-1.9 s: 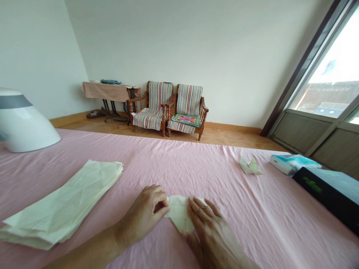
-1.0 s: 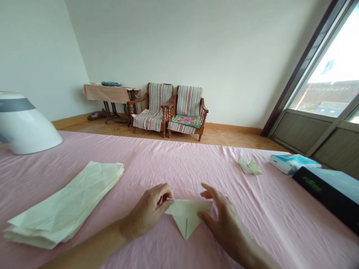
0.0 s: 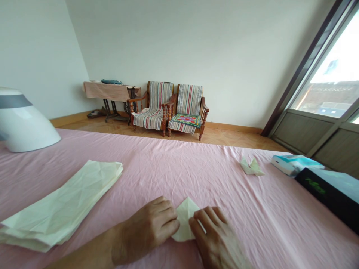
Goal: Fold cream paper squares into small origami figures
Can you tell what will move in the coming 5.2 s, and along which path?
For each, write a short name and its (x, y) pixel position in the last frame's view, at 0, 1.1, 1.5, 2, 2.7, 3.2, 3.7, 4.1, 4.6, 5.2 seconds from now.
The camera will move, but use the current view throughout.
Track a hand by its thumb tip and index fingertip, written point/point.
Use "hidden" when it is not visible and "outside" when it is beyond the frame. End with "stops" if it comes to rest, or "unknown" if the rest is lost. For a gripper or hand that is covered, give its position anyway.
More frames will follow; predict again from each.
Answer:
cream origami paper piece: (186, 219) (189, 214) stops
left hand: (178, 225)/(177, 232) (173, 221)/(169, 227) (173, 220)/(167, 223) (173, 220)/(166, 221) (172, 218)/(165, 222) (170, 217)/(165, 221) (166, 217)/(169, 214) (174, 219)/(190, 225) (182, 226)/(198, 224) (181, 228)/(196, 223)
right hand: (201, 225)/(191, 231) (213, 222)/(212, 229) (213, 226)/(212, 230) (210, 220)/(214, 229) (209, 216)/(215, 226) stops

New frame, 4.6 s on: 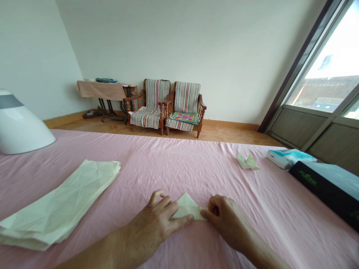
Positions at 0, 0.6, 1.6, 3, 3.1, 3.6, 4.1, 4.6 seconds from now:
left hand: (179, 221)/(195, 217) (179, 222)/(193, 217) (178, 228)/(190, 215) (164, 227)/(162, 239) (162, 226)/(163, 239) (170, 217)/(164, 226) (171, 216)/(178, 206) (171, 220)/(179, 208)
right hand: (205, 210)/(211, 218) (206, 208)/(211, 217) (194, 235)/(189, 220) (183, 245)/(183, 217) (188, 239)/(190, 216) (213, 223)/(208, 221) (204, 217)/(199, 197) (203, 218)/(193, 197)

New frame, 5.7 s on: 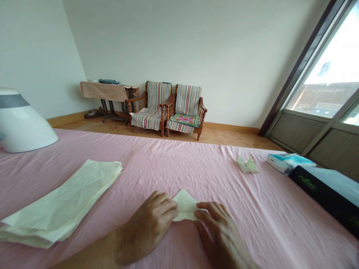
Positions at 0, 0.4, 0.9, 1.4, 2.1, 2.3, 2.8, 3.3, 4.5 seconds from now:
left hand: (177, 219)/(184, 219) (184, 242)/(192, 219) (182, 238)/(199, 217) (179, 237)/(200, 216) (181, 236)/(200, 217) (182, 237)/(199, 219) (176, 207)/(180, 199) (166, 216)/(162, 205) (160, 219)/(174, 215)
right hand: (200, 219)/(194, 218) (205, 214)/(204, 205) (206, 215)/(205, 205) (207, 217)/(199, 206) (201, 225)/(194, 204) (197, 224)/(192, 200) (196, 227)/(194, 212) (200, 224)/(194, 213) (199, 227)/(194, 212)

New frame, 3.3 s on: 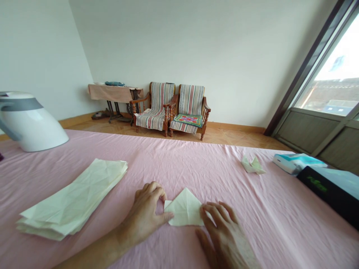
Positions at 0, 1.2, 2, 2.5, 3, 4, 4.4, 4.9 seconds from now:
cream origami paper piece: (185, 209) (186, 209) (186, 209) (186, 209) (186, 204) (186, 202) (186, 202) (185, 199)
left hand: (170, 214)/(166, 203) (164, 217)/(178, 213) (171, 229)/(178, 223) (172, 225)/(173, 225) (166, 210)/(169, 218) (163, 206)/(171, 197) (170, 213)/(184, 212) (174, 221)/(182, 214)
right hand: (203, 222)/(198, 211) (202, 226)/(198, 210) (200, 229)/(196, 210) (200, 226)/(196, 211) (206, 213)/(202, 216) (208, 205)/(206, 200) (206, 211)/(194, 207) (190, 225)/(180, 210)

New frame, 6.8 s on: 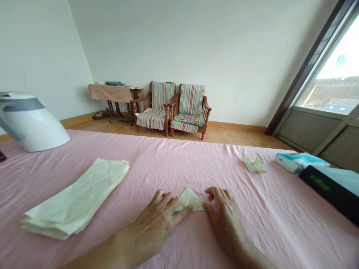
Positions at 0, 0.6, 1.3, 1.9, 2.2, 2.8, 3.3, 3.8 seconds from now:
cream origami paper piece: (190, 200) (190, 199) (187, 198) (186, 201) (187, 201) (187, 199) (189, 211) (190, 211)
left hand: (176, 218)/(195, 209) (179, 221)/(192, 210) (174, 213)/(181, 212) (167, 215)/(171, 216) (167, 216)/(169, 217) (174, 204)/(174, 212) (172, 199)/(167, 205) (167, 201)/(175, 203)
right hand: (209, 201)/(205, 199) (208, 222)/(198, 210) (192, 229)/(182, 210) (200, 221)/(189, 210) (204, 215)/(197, 206) (203, 210)/(195, 202) (204, 203)/(201, 204) (207, 202)/(200, 199)

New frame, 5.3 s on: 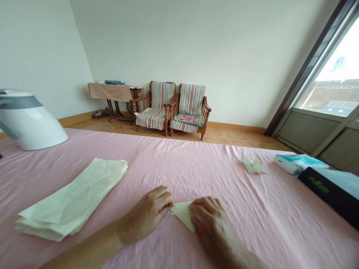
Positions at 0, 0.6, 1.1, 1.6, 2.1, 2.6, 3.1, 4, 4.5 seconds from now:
left hand: (170, 205)/(171, 213) (175, 215)/(172, 219) (177, 212)/(173, 219) (173, 212)/(173, 219) (175, 209)/(172, 219) (175, 210)/(175, 214) (174, 210)/(174, 210) (173, 204)/(174, 206) (161, 221)/(177, 219)
right hand: (196, 216)/(191, 222) (201, 212)/(193, 209) (201, 212)/(193, 209) (202, 213)/(194, 211) (201, 213)/(193, 210) (201, 213)/(193, 210) (201, 213)/(193, 210) (191, 225)/(179, 215) (188, 226)/(181, 215)

